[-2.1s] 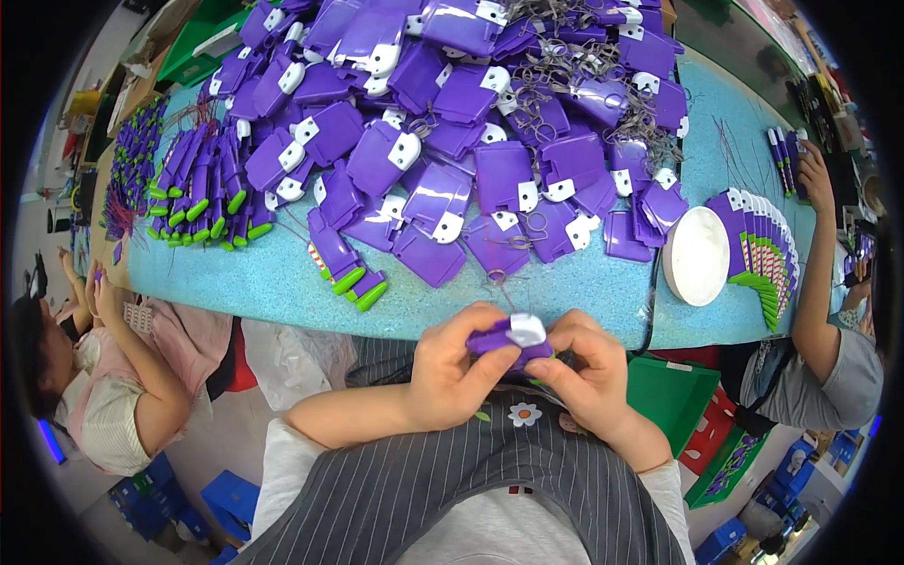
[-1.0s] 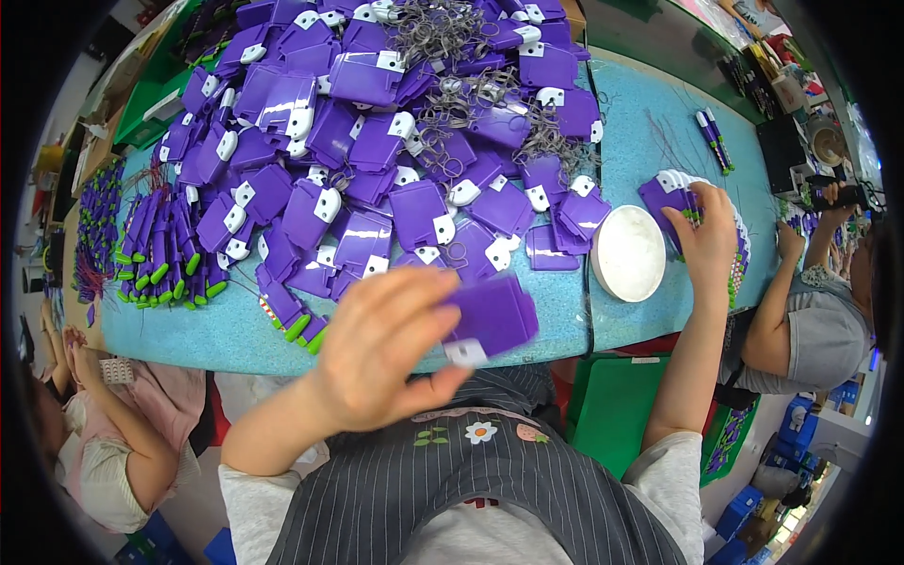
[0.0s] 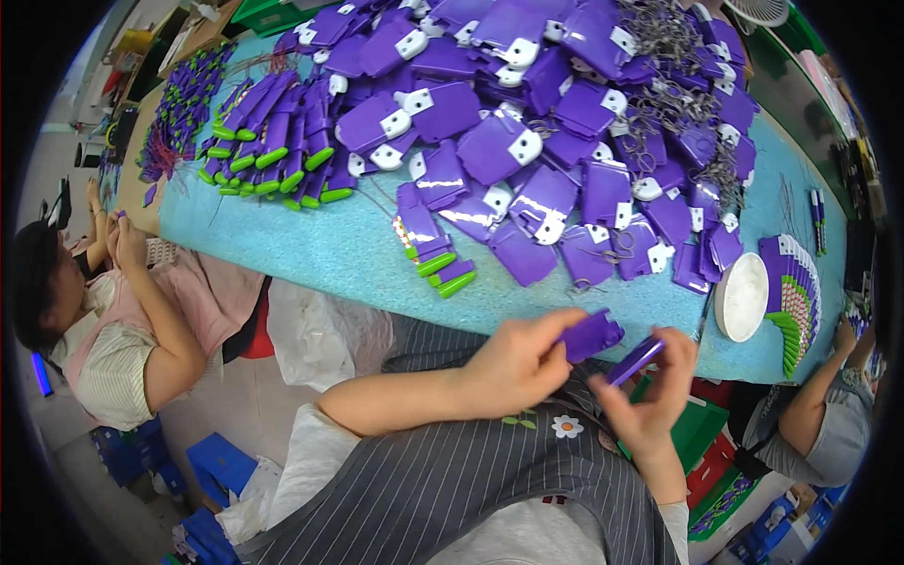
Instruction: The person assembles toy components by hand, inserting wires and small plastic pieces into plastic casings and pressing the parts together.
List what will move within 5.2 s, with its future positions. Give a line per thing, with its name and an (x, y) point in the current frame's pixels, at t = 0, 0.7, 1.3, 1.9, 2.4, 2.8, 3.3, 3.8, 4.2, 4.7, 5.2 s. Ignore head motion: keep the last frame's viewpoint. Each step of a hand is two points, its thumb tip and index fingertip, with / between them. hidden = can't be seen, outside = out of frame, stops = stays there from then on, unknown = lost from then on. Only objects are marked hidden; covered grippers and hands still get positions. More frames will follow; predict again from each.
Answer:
purple casing half with white corner: (589, 336) (414, 277) (547, 333) (555, 326) (563, 338) (585, 389) (561, 340) (555, 349) (557, 321) (602, 327) (632, 346)
purple casing cover with white corner: (636, 362) (648, 309) stops
purple wired insert with green tip: (422, 230) (497, 297) (529, 387) (541, 376) (541, 375) (540, 380) (539, 386) (538, 393) (555, 379) (593, 378) (610, 400)
metal torsion spring: (621, 242) (621, 242) (621, 242) (621, 242) (621, 242) (621, 242) (621, 242) (621, 242) (688, 258) (755, 330) (735, 363)
left hand: (562, 354)/(583, 314) (396, 289)/(421, 253) (538, 345)/(556, 318) (545, 343)/(565, 310) (554, 360)/(573, 328) (567, 394)/(585, 371) (560, 356)/(568, 321) (546, 373)/(570, 348) (550, 354)/(570, 312) (586, 354)/(611, 322) (611, 374)/(636, 335)
right hand: (599, 374)/(655, 320) (545, 342)/(522, 308) (642, 342)/(616, 308) (600, 340)/(613, 324) (608, 333)/(618, 325) (651, 280)/(653, 289) (582, 347)/(579, 318) (632, 299)/(628, 281) (695, 269)/(687, 269) (759, 338)/(758, 344) (741, 372)/(738, 365)

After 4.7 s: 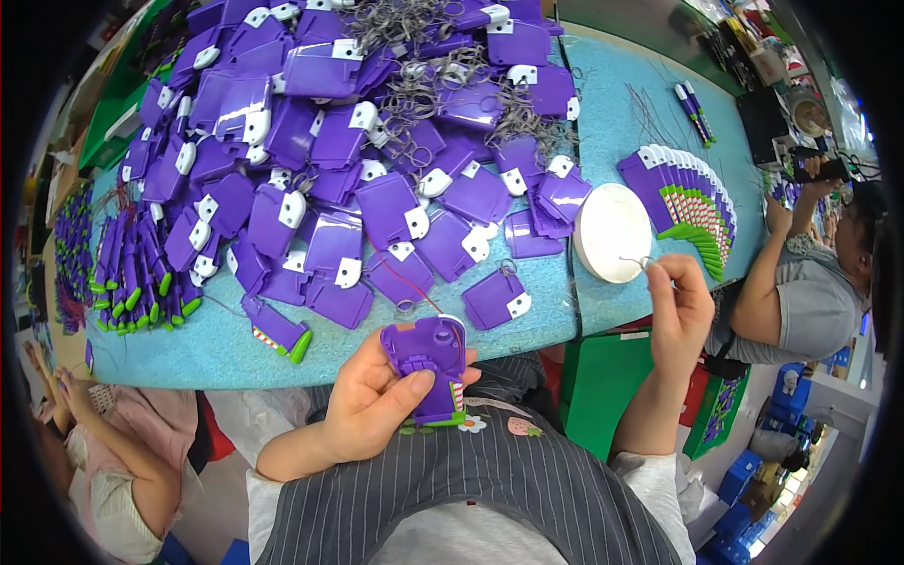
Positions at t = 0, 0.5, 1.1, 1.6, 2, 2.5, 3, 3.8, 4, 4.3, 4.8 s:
purple casing half with white corner: (424, 347) (470, 350) (495, 386) (455, 351) (435, 340) (450, 376) (456, 383) (468, 385) (471, 381) (433, 336) (464, 347)
purple casing cover with white corner: (496, 299) (496, 299) (496, 299) (496, 299) (496, 299) (536, 281) (465, 381) (471, 396) (472, 390) (437, 343) (469, 353)
purple wired insert with green tip: (438, 397) (468, 411) (474, 419) (454, 388) (455, 393) (452, 436) (455, 437) (468, 422) (470, 401) (474, 368) (494, 381)
metal torsion spring: (644, 263) (611, 321) (518, 379) (470, 334) (453, 324) (467, 358) hidden hidden hidden hidden hidden
left hand: (423, 376)/(443, 334) (461, 385)/(478, 335) (473, 409)/(499, 376) (451, 381)/(447, 339) (443, 377)/(440, 329) (451, 413)/(459, 358) (464, 420)/(476, 367) (463, 413)/(463, 381) (472, 395)/(478, 372) (429, 356)/(426, 322) (469, 363)/(467, 343)
right hand: (652, 270)/(654, 276) (620, 330)/(618, 320) (536, 370)/(552, 343) (476, 364)/(473, 330) (460, 350)/(456, 332) (536, 285)/(558, 277) (483, 381)/(472, 349) (493, 400)/(504, 378) (482, 400)/(501, 378) (487, 390)/(492, 373) (492, 381)/(494, 371)

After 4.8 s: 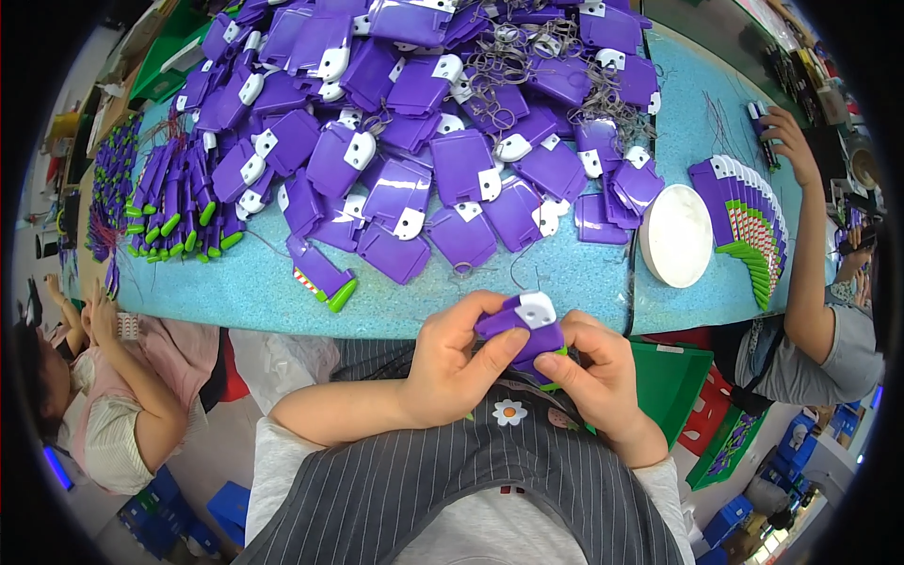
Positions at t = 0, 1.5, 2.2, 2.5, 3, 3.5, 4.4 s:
purple wired insert with green tip: (321, 273) (321, 273) (301, 263) (341, 326) (456, 418) (448, 374) (454, 377)
purple casing half with white corner: (524, 215) (515, 329) (276, 308) (325, 300) (501, 358) (467, 316) (473, 339)
purple casing cover with white corner: (524, 210) (527, 329) (548, 256) stops
left hand: (520, 339)/(519, 319) (500, 369)/(508, 283) (254, 322)/(266, 290) (294, 318)/(315, 287) (490, 372)/(514, 339) (450, 338)/(476, 304) (471, 363)/(481, 328)
right hand: (536, 363)/(539, 354) (515, 375)/(535, 283) (378, 320)/(331, 279) (405, 369)/(384, 336) (581, 244)/(547, 211) (519, 334)/(522, 332) (506, 329)/(520, 324)

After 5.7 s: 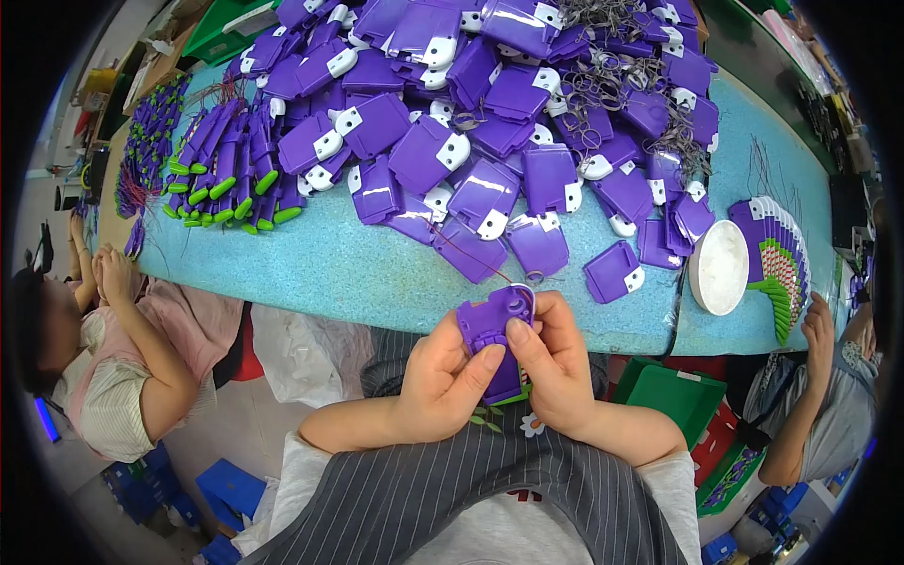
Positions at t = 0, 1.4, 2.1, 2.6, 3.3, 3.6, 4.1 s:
purple wired insert with green tip: (504, 379) (566, 379) (565, 422) (527, 407) (543, 417) (560, 400) (575, 354)
purple casing half with white corner: (496, 316) (580, 330) (594, 400) (544, 346) (564, 359) (577, 363) (546, 309)
purple casing cover with white corner: (613, 271) (613, 271) (613, 271) (626, 311) (578, 359) (582, 372) (554, 316)
metal torsion spring: (535, 277) (720, 331) (627, 393) (565, 331) hidden hidden hidden
left hand: (496, 356)/(509, 308) (565, 358)/(589, 315) (572, 419)/(597, 400) (533, 388)/(556, 337) (562, 400)/(574, 363) (565, 394)/(573, 361) (555, 325)/(560, 302)
right hand: (512, 329)/(513, 314) (733, 334)/(723, 340) (629, 396)/(637, 378) (623, 324)/(643, 302) (585, 362)/(596, 322) (595, 380)/(607, 360) (564, 400)/(578, 364)

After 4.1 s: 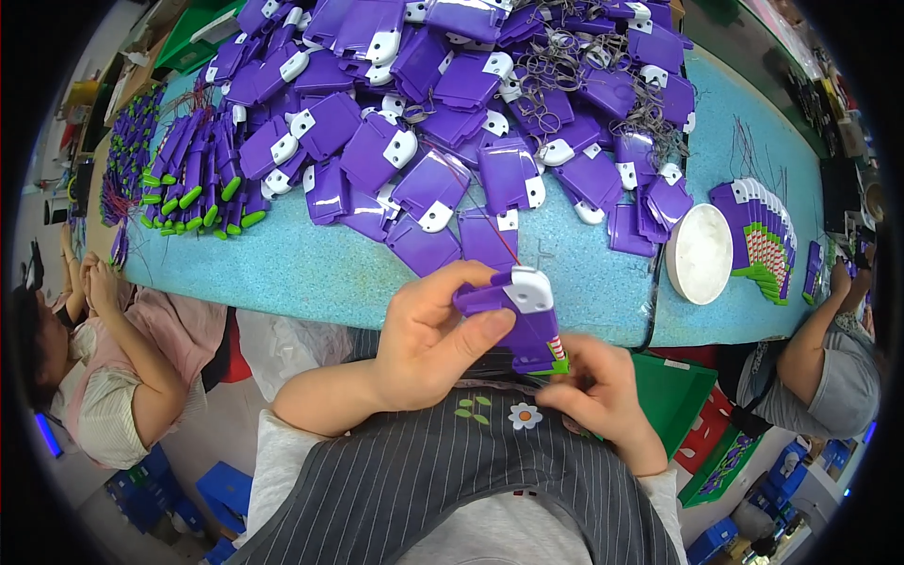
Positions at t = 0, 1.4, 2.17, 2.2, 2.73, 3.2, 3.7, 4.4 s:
purple wired insert with green tip: (538, 349) (756, 253) hidden hidden hidden hidden hidden hidden
purple casing half with white corner: (506, 302) (752, 218) hidden hidden hidden hidden hidden hidden
purple casing cover with white corner: (511, 309) (758, 215) hidden hidden hidden hidden hidden hidden
purple casing half with white corner: (510, 177) (510, 171) (515, 325) (515, 324) (170, 221) (259, 225) (383, 264) (506, 347)
purple casing cover with white corner: (510, 172) (508, 167) (531, 327) (530, 328) (555, 255) stops
purple wired insert with green tip: hidden hidden hidden hidden hidden (264, 170) (491, 305) (469, 404)
left hand: (508, 321)/(515, 295) (461, 194)/(507, 157) (501, 365)/(520, 295) (498, 357)/(521, 296) (169, 223)/(165, 194) (253, 223)/(252, 194) (373, 271)/(408, 246) (503, 361)/(518, 352)
right hand: (533, 396)/(547, 358) (767, 219)/(771, 214) (521, 358)/(548, 282) (516, 358)/(545, 287) (307, 226)/(261, 164) (313, 221)/(307, 212) (513, 365)/(519, 316) (516, 198)/(493, 174)

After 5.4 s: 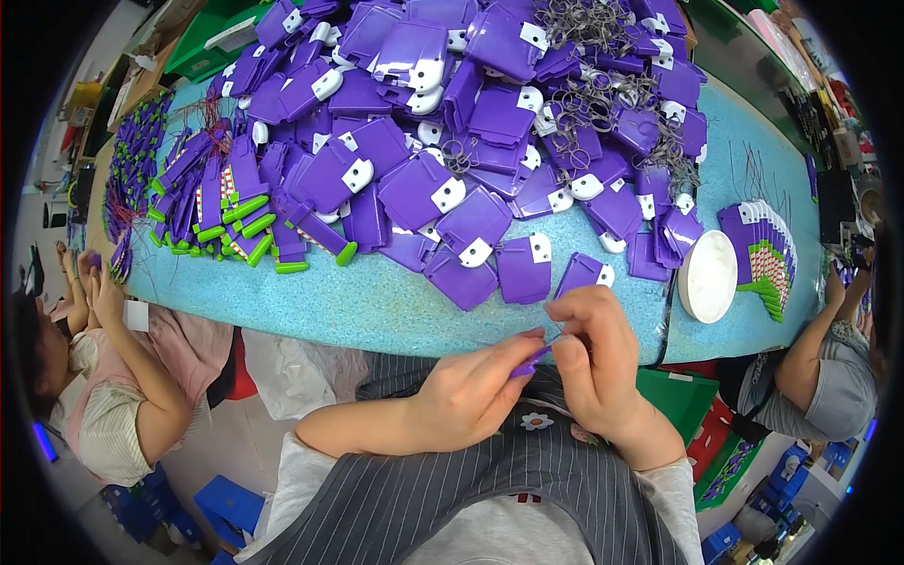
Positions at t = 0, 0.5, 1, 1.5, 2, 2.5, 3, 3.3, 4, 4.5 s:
purple casing half with white corner: (531, 360) (497, 329) (517, 333) (544, 365) (546, 321) (579, 345) (572, 333) (578, 331) (546, 336) (515, 334)
purple wired insert with green tip: (501, 400) (502, 386) (523, 382) (525, 403) (539, 392) (574, 385) (561, 389) (561, 387) (539, 390) (522, 383)
metal torsion spring: hidden hidden hidden hidden hidden (612, 355) (732, 312) (611, 337) (568, 327) (536, 325)
left hand: (521, 371)/(533, 335) (502, 353)/(512, 316) (521, 361)/(521, 321) (534, 385)/(549, 357) (552, 345)/(563, 307) (573, 367)/(589, 333) (568, 358)/(586, 324) (565, 359)/(585, 320) (538, 364)/(556, 322) (512, 362)/(522, 314)
right hand: (555, 327)/(563, 314) (558, 346)/(569, 290) (544, 341)/(531, 312) (586, 367)/(577, 366) (643, 344)/(647, 321) (623, 363)/(623, 358) (740, 325)/(739, 327) (629, 341)/(625, 338) (581, 375)/(576, 337) (540, 352)/(543, 333)

